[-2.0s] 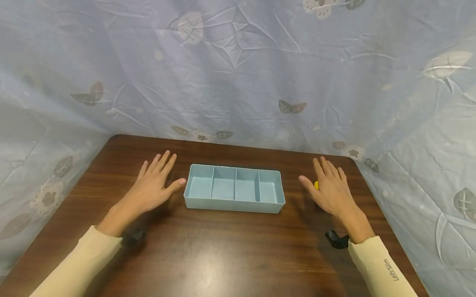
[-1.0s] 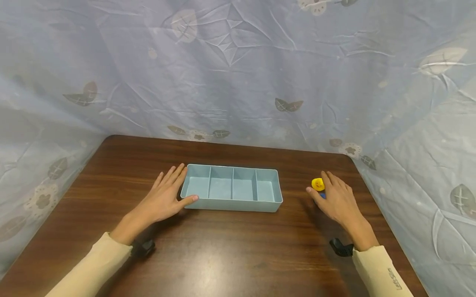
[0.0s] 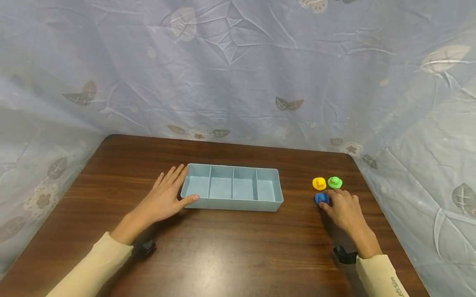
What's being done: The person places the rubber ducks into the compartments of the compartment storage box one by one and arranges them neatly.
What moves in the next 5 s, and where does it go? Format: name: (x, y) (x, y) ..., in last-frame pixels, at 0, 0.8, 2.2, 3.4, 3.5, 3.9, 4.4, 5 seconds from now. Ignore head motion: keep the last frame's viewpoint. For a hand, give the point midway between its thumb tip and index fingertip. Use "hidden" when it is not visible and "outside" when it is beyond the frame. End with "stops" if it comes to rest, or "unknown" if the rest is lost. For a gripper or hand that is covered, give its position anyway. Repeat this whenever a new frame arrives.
blue rubber duck: (321, 199) (322, 199) (298, 173) (260, 164) (254, 164) (232, 168) (207, 173) (195, 177)
right hand: (320, 198) (318, 196) (298, 172) (259, 165) (253, 166) (231, 169) (206, 173) (193, 178)

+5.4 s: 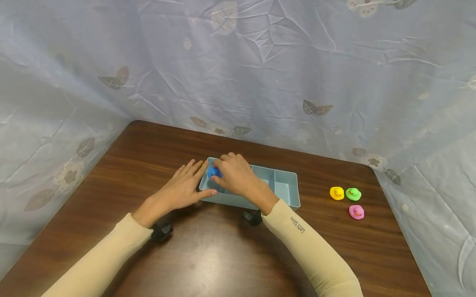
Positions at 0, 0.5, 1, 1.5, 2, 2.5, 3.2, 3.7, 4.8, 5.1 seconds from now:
right hand: (211, 173) (211, 174) (212, 176) (211, 175) (211, 178) (207, 177) (211, 178) (213, 171) (296, 165) (326, 179)

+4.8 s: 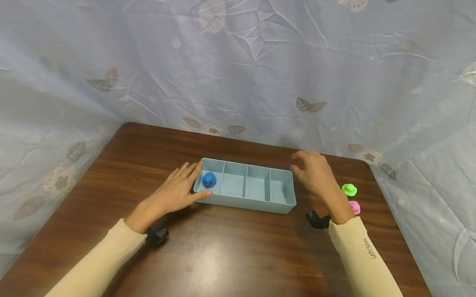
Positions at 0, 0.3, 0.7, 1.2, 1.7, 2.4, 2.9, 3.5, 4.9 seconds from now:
pink rubber duck: (355, 207) (355, 207) (355, 207) (352, 208) (353, 207) (352, 208) (352, 208) (356, 202) (320, 172)
right hand: (291, 163) (321, 177) (351, 199) (353, 207) (353, 206) (352, 206) (352, 207) (354, 202) (319, 171)

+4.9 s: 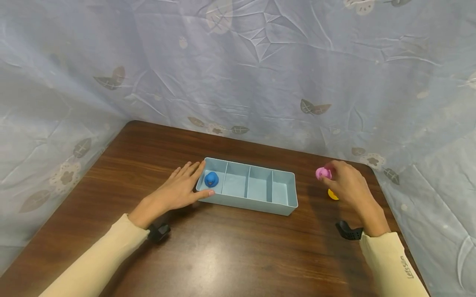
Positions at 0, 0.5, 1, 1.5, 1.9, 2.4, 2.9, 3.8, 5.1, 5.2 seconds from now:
pink rubber duck: (324, 174) (308, 168) (289, 165) (271, 162) (260, 163) (249, 167) (241, 174) (235, 180) (233, 187) (234, 186)
right hand: (322, 173) (305, 168) (287, 165) (268, 163) (257, 164) (246, 169) (238, 175) (232, 180) stops

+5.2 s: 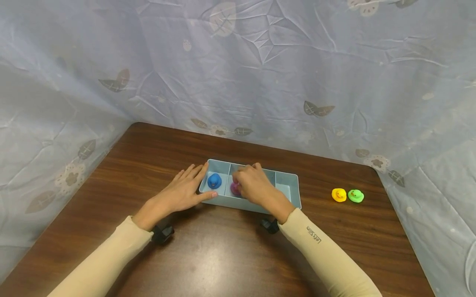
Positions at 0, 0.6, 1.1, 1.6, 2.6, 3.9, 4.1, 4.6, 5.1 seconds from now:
right hand: (236, 185) (234, 181) (239, 176) (251, 173) (273, 174) (316, 181) (322, 183) (331, 185) (339, 190)

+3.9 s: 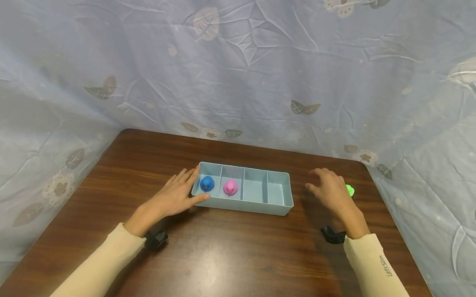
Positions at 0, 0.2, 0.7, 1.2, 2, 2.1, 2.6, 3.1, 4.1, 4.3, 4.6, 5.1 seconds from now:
yellow rubber duck: (328, 190) (328, 190) (328, 190) (328, 190) (329, 190) (329, 190) (330, 190) (329, 191) (326, 184) (324, 181) (316, 178) (305, 172)
right hand: (306, 179) (312, 180) (321, 182) (329, 186) (330, 188) (329, 188) (329, 189) (329, 190) (325, 183) (322, 180) (315, 177) (304, 172)

